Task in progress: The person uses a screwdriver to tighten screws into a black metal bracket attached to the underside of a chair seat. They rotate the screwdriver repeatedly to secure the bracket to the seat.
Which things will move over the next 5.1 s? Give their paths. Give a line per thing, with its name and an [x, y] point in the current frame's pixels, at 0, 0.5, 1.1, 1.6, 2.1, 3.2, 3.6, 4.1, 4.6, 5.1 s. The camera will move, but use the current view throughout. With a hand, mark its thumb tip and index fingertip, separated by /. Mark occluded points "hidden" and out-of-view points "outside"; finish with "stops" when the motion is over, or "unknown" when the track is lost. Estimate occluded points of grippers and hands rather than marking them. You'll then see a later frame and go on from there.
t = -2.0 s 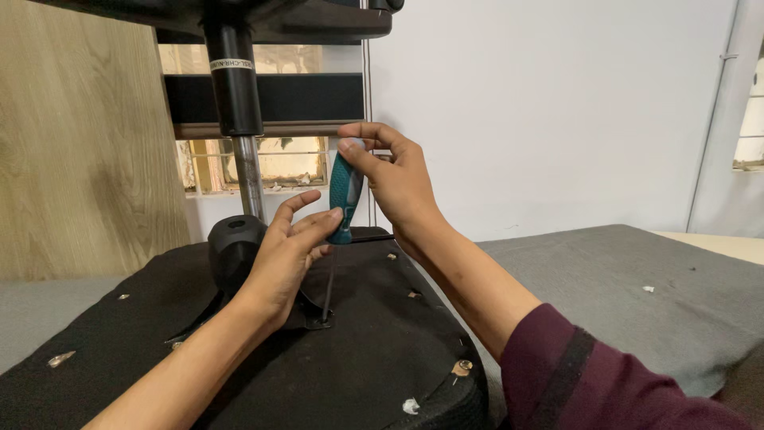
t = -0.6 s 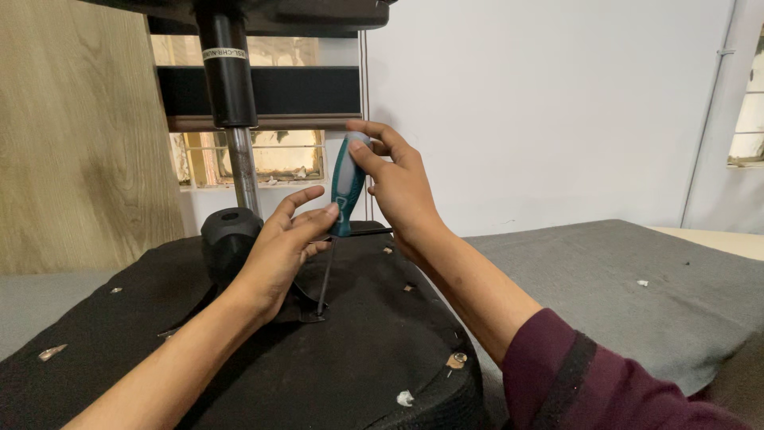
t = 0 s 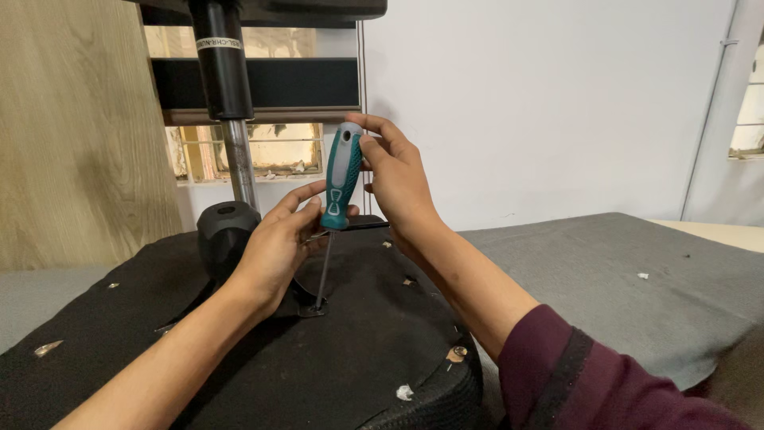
left hand: [313, 199]/[333, 186] [318, 199]/[333, 189] [327, 207]/[325, 187] [333, 212]/[325, 189] [329, 210]/[327, 187] [336, 214]/[335, 193] [324, 202]/[335, 193] [338, 216]/[336, 191] [314, 198]/[340, 194] [314, 197]/[347, 207]
right hand: [363, 136]/[344, 121] [357, 141]/[345, 120] [355, 140]/[352, 125] [351, 141]/[353, 126] [355, 142]/[355, 128] [372, 141]/[362, 124] [370, 136]/[360, 119] [368, 137]/[355, 120] [365, 136]/[354, 125] [349, 135]/[349, 124]

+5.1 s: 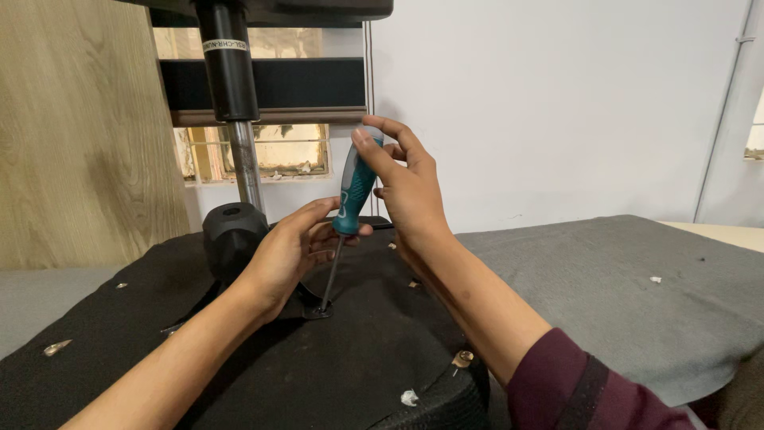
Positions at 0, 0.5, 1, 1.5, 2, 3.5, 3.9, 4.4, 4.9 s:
left hand: [326, 200]/[358, 209] [321, 206]/[355, 215] [320, 206]/[354, 223] [316, 207]/[351, 222] [318, 207]/[352, 224] [321, 206]/[353, 227] [318, 205]/[353, 223] [321, 204]/[353, 225] [321, 203]/[353, 230]
right hand: [361, 138]/[361, 127] [362, 137]/[361, 127] [376, 131]/[362, 120] [375, 139]/[363, 125] [364, 132]/[363, 124] [367, 138]/[364, 126] [379, 139]/[368, 127] [366, 143]/[368, 127] [368, 137]/[368, 125]

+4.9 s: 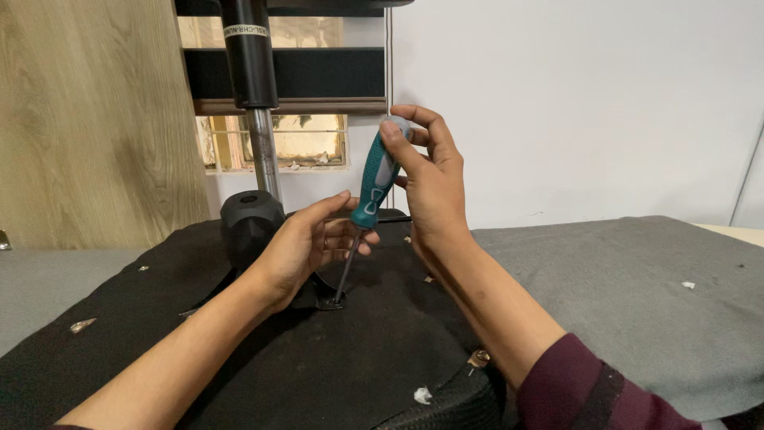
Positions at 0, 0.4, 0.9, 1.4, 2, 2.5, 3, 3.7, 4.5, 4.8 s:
right hand: [389, 127]/[389, 115] [391, 128]/[391, 114] [399, 130]/[389, 107] [399, 122]/[375, 108] [384, 127]/[378, 109] [390, 122]/[379, 106] [387, 125]/[373, 111] [384, 130]/[379, 106] [385, 133]/[388, 107] [377, 137]/[384, 113]

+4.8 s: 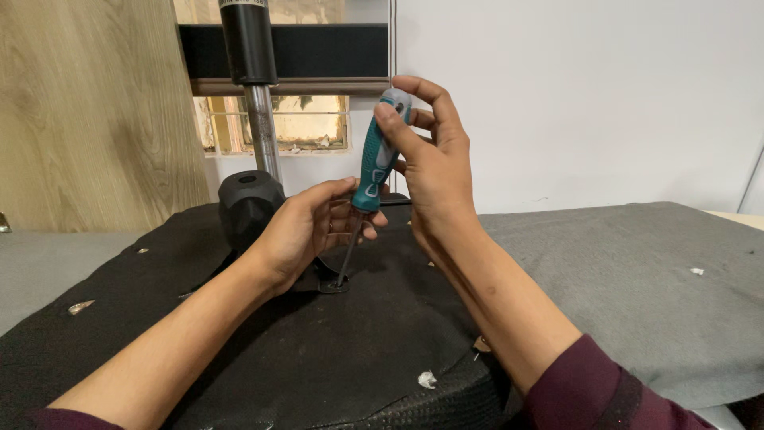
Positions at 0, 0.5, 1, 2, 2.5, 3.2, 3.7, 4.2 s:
left hand: [342, 178]/[378, 202] [345, 179]/[379, 201] [345, 178]/[376, 209] [348, 180]/[378, 207] [345, 178]/[376, 206] [349, 179]/[377, 209] [341, 169]/[376, 201] [365, 189]/[382, 188]
right hand: [383, 110]/[390, 85] [413, 107]/[406, 83] [408, 106]/[391, 84] [390, 111]/[392, 86] [393, 110]/[401, 85] [386, 115]/[398, 93] [390, 113]/[402, 93] [396, 108]/[392, 84]

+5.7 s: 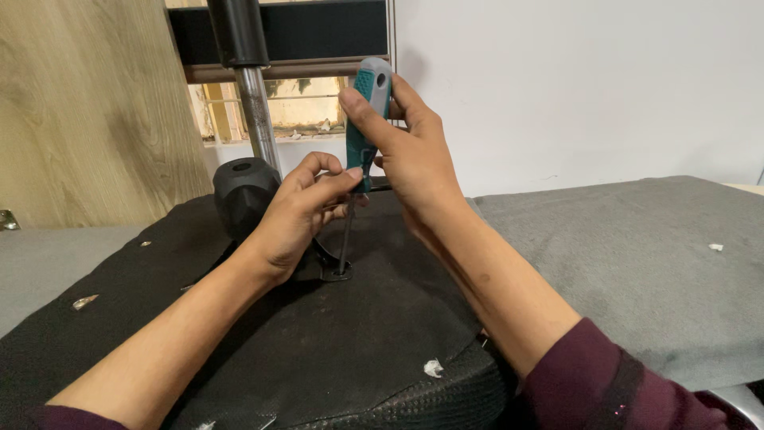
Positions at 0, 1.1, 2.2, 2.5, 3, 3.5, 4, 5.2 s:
teal and grey screwdriver: [361, 148] [331, 139] [344, 144] [345, 145] [348, 147] [352, 147] stops
left hand: [352, 166]/[353, 169] [339, 173]/[353, 157] [321, 165]/[348, 176] [326, 163]/[352, 184] [323, 160]/[355, 176] [328, 162]/[359, 179] [339, 163]/[362, 176] [341, 159]/[364, 183]
right hand: [346, 94]/[352, 76] [306, 132]/[328, 127] [333, 129]/[330, 143] [346, 130]/[348, 132] [363, 122]/[345, 130] [367, 114]/[345, 127] [348, 124]/[339, 137] [367, 119]/[352, 133]

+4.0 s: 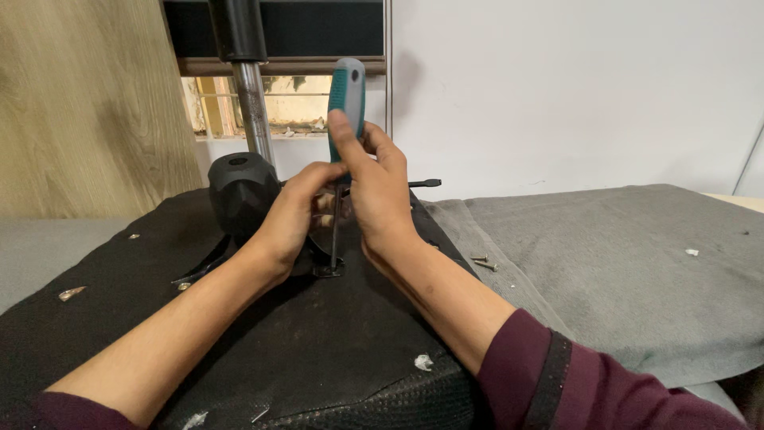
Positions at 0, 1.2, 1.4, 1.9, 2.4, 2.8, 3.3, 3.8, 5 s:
left hand: [332, 163]/[354, 175] [334, 159]/[356, 183] [331, 168]/[358, 178] [325, 161]/[349, 177] [335, 164]/[352, 181] [314, 157]/[346, 167] [328, 159]/[351, 173] [337, 161]/[352, 174] [339, 161]/[358, 171]
right hand: [342, 124]/[332, 137] [360, 121]/[345, 133] [333, 117]/[326, 146] [348, 118]/[341, 128] [354, 115]/[344, 119] [349, 115]/[343, 111] [340, 125]/[339, 125] [339, 125]/[331, 136] [341, 124]/[341, 122]

